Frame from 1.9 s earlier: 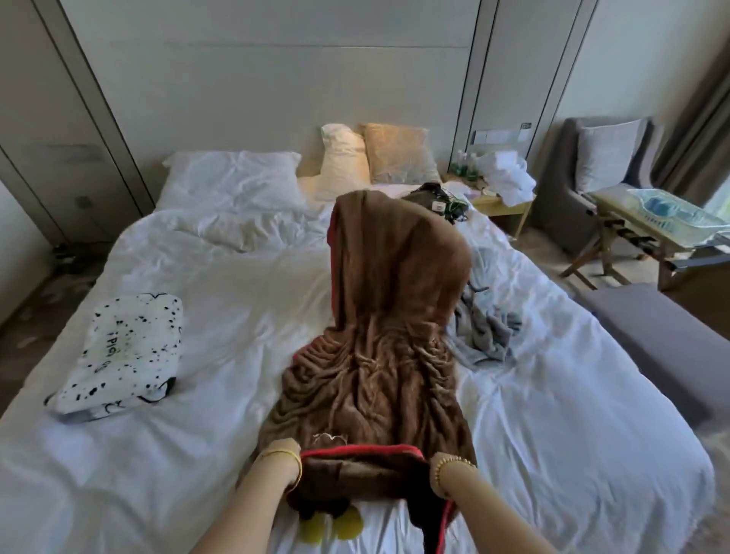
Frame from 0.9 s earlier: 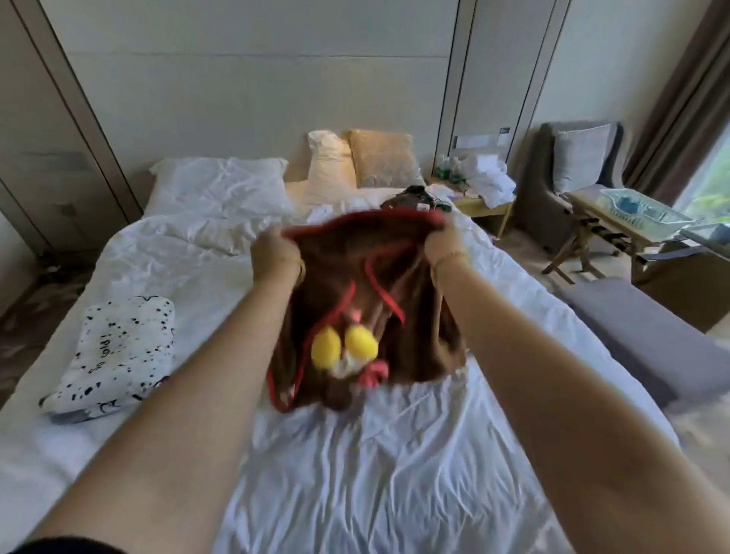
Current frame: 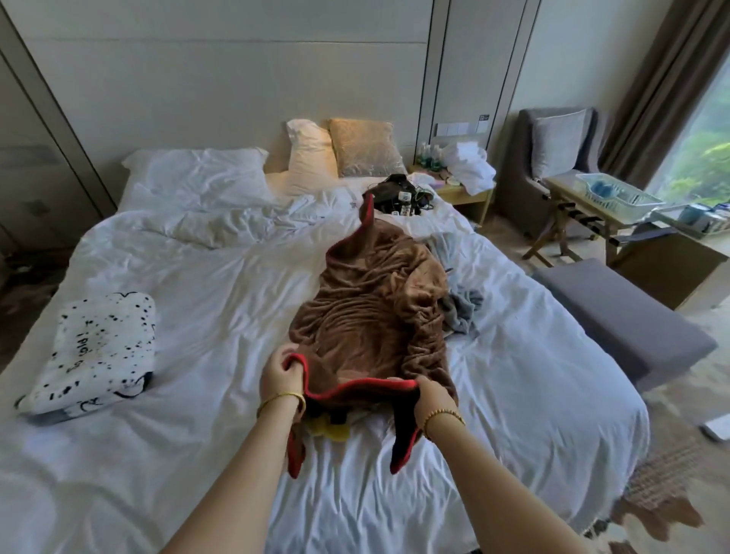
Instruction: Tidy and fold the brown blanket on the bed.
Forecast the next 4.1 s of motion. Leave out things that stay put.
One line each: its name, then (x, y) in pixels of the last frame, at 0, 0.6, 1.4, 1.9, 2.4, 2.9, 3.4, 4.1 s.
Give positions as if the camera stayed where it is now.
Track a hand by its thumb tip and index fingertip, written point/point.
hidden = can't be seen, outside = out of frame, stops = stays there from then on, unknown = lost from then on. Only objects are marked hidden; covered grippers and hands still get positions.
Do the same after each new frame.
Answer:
left hand: (292, 360)/(293, 347) (308, 338)/(310, 337) (325, 334)/(339, 329) (285, 337)/(294, 337) (328, 364)/(335, 356) (354, 323)/(358, 319) (322, 326)/(340, 337) (354, 327)/(366, 330)
right hand: (418, 391)/(413, 383) (429, 398)/(440, 348) (457, 371)/(452, 373) (453, 372)/(443, 383) (462, 340)/(483, 311) (356, 345)/(348, 337) (361, 353)/(347, 342) (374, 361)/(358, 333)

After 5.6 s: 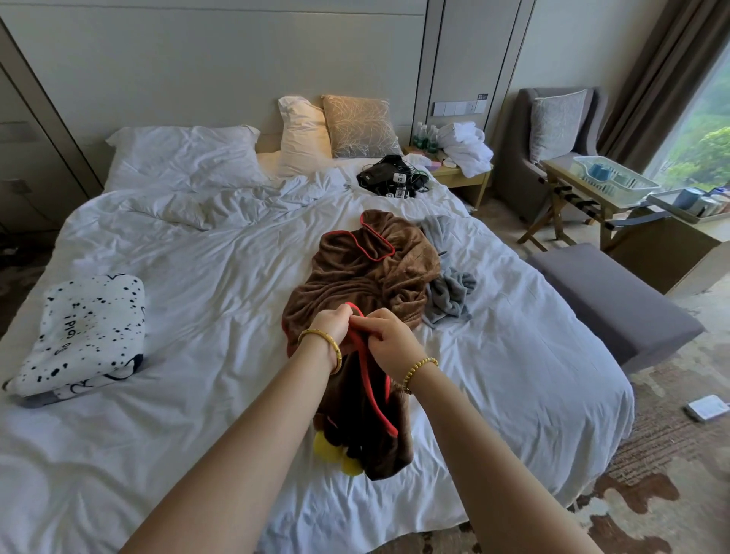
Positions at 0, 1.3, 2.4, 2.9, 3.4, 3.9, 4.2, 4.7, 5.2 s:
brown blanket with red trim: (359, 303) (367, 320) (312, 344) (260, 284) (192, 204) (270, 371) (277, 355) (273, 357) (280, 354)
left hand: (347, 311)/(363, 320) (264, 272)/(281, 256) (207, 278)/(224, 265) unknown
right hand: (372, 332)/(343, 315) (470, 402)/(464, 391) (442, 414)/(444, 402) unknown

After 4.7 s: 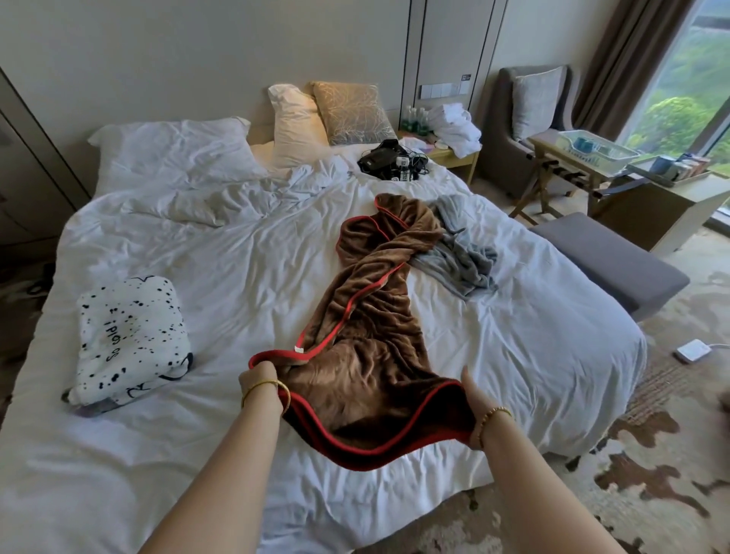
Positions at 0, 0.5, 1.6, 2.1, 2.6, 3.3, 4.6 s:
brown blanket with red trim: (371, 331) (369, 330) hidden (394, 208) (367, 354) (366, 339) (358, 333)
left hand: (271, 376)/(271, 372) (261, 385)/(258, 381) unknown
right hand: (452, 364)/(433, 404) (452, 401)/(449, 396) unknown

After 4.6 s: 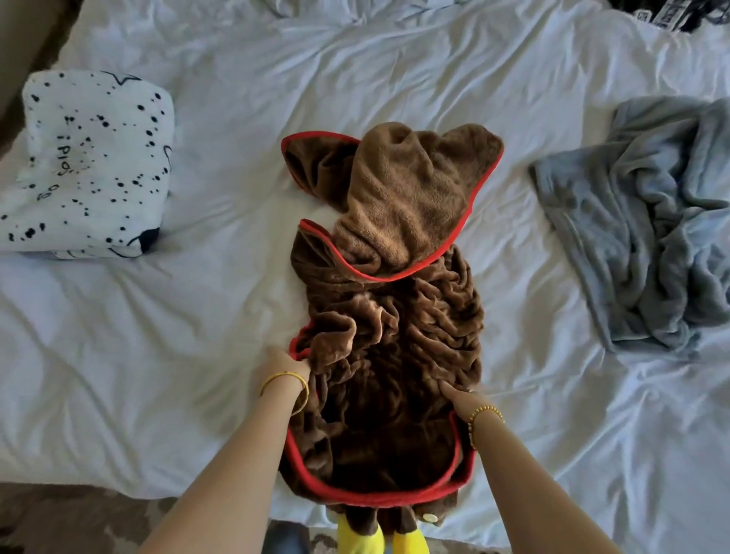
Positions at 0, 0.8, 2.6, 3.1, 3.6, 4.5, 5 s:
brown blanket with red trim: (388, 314) hidden (362, 306) (357, 290) (361, 220) (393, 213) (343, 204)

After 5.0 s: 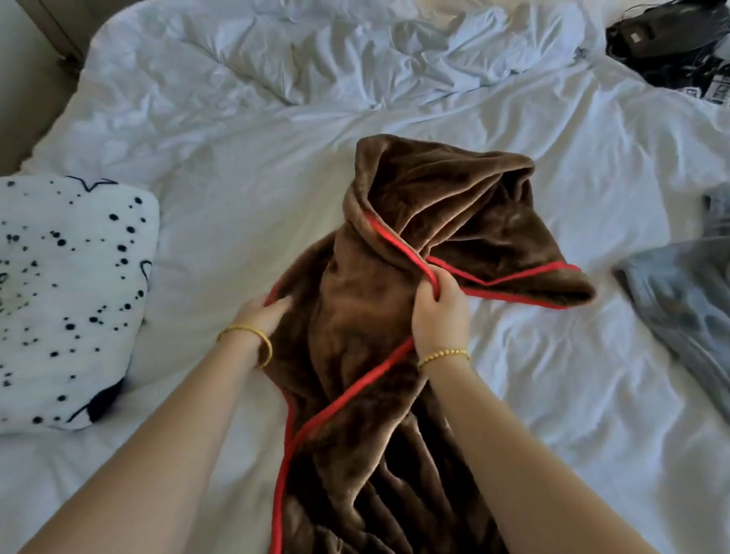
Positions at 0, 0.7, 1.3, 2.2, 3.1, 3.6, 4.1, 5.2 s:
brown blanket with red trim: (382, 337) (412, 344) (483, 392) (490, 346) (467, 377) (471, 362) (491, 402) (479, 407)
left hand: (289, 292)/(288, 300) (366, 297)/(356, 295) (402, 330)/(389, 305) (472, 280)/(457, 282) (471, 348)/(455, 343) (369, 207)/(363, 200) (476, 400)/(480, 335) (405, 210)/(398, 192)
right hand: (422, 279)/(412, 267) (440, 342)/(435, 332) (638, 400)/(650, 364) (502, 298)/(510, 273) (533, 316)/(570, 281) (569, 294)/(560, 274) (604, 314)/(615, 327) (559, 283)/(544, 295)

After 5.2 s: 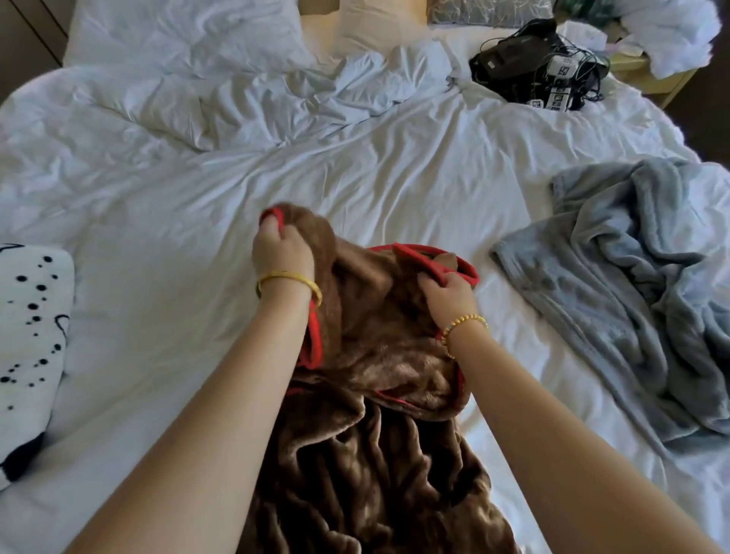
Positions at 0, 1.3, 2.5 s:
brown blanket with red trim: (371, 383) (400, 487) (379, 470)
left hand: (276, 229)/(274, 215) (387, 316)/(413, 307) (360, 454)/(390, 442)
right hand: (421, 269)/(417, 281) (427, 375)/(383, 324) (434, 340)/(411, 319)

